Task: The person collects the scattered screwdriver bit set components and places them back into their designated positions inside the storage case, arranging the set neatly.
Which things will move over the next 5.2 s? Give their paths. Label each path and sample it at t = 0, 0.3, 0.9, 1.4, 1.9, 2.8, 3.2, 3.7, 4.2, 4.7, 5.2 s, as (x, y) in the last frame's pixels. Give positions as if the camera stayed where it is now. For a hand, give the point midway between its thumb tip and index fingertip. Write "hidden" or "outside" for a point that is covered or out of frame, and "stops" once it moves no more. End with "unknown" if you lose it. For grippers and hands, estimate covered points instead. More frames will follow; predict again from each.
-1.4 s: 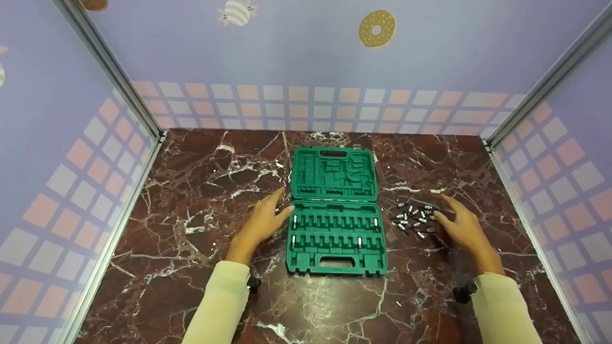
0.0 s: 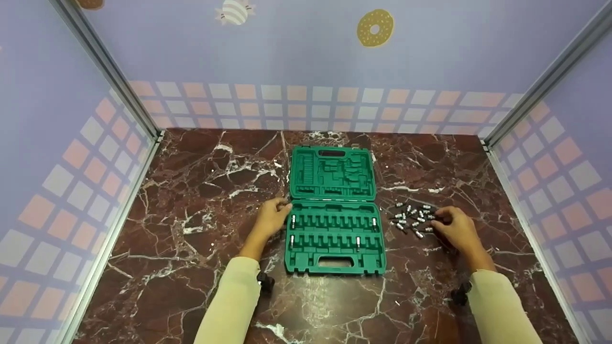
silver and black bit socket: (430, 217) (430, 217) (430, 218) (431, 218) (432, 216) (420, 206) (401, 206) (372, 209) (346, 209) (320, 212) (305, 216)
right hand: (431, 214) (430, 214) (428, 215) (428, 215) (429, 213) (415, 202) (398, 201) (369, 204) (342, 205) (316, 210) (301, 215)

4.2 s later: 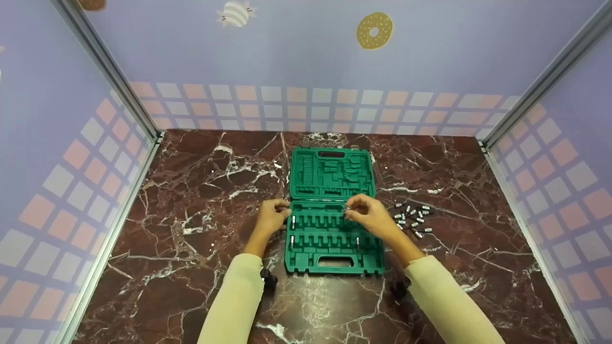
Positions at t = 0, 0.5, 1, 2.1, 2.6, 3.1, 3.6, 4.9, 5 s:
silver and black bit socket: (346, 209) (320, 212) (306, 217) (301, 219) stops
right hand: (342, 206) (316, 210) (302, 215) (296, 213) (297, 212) (298, 211) (297, 211) (332, 205) (337, 204)

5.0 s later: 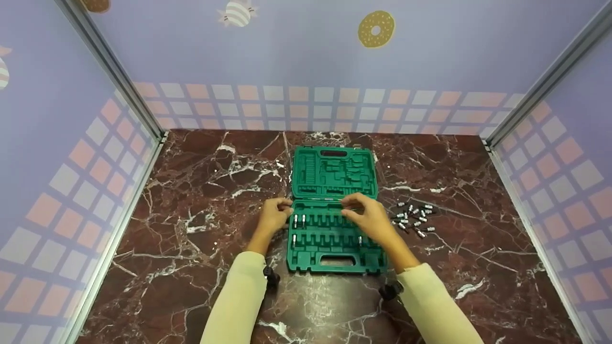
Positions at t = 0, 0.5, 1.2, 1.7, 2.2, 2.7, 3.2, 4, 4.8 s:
silver and black bit socket: (430, 229) (430, 229) (430, 229) (430, 229) (430, 229) (430, 229) (432, 226) (406, 213) (364, 209)
right hand: (339, 203) (372, 201) (416, 203) (427, 214) (426, 222) (425, 225) (426, 221) (400, 209) (359, 205)

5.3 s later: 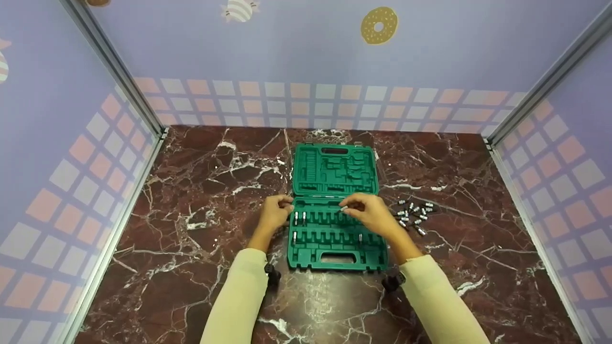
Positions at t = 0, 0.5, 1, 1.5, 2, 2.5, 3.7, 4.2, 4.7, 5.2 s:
silver and black bit socket: (343, 208) (325, 210) (316, 212) (312, 214) stops
right hand: (338, 204) (321, 207) (312, 208) (307, 211) (307, 209) (307, 207) (314, 203) (330, 198) (362, 197) (396, 198)

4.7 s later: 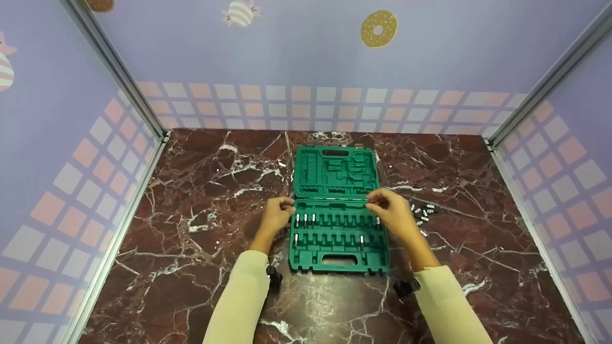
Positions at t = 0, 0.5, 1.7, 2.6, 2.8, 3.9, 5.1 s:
silver and black bit socket: (423, 232) (423, 232) (423, 232) (422, 231) (419, 228) (378, 215) (327, 214)
right hand: (363, 199) (397, 200) (418, 225) (418, 226) (416, 224) (371, 211) (323, 211)

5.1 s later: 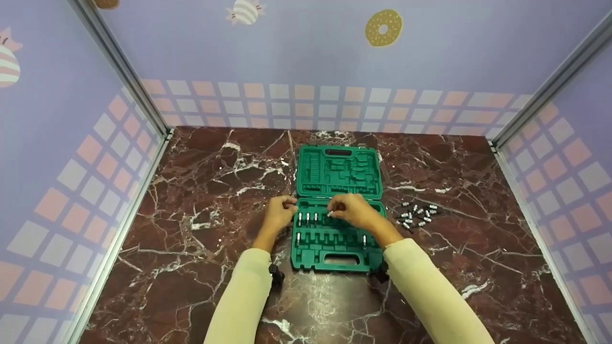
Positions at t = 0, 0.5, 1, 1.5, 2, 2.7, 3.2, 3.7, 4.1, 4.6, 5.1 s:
right hand: (326, 210) (320, 211) (318, 209) (318, 209) (319, 208) (334, 201) (364, 197) (395, 200) (414, 210) (416, 218) (415, 221)

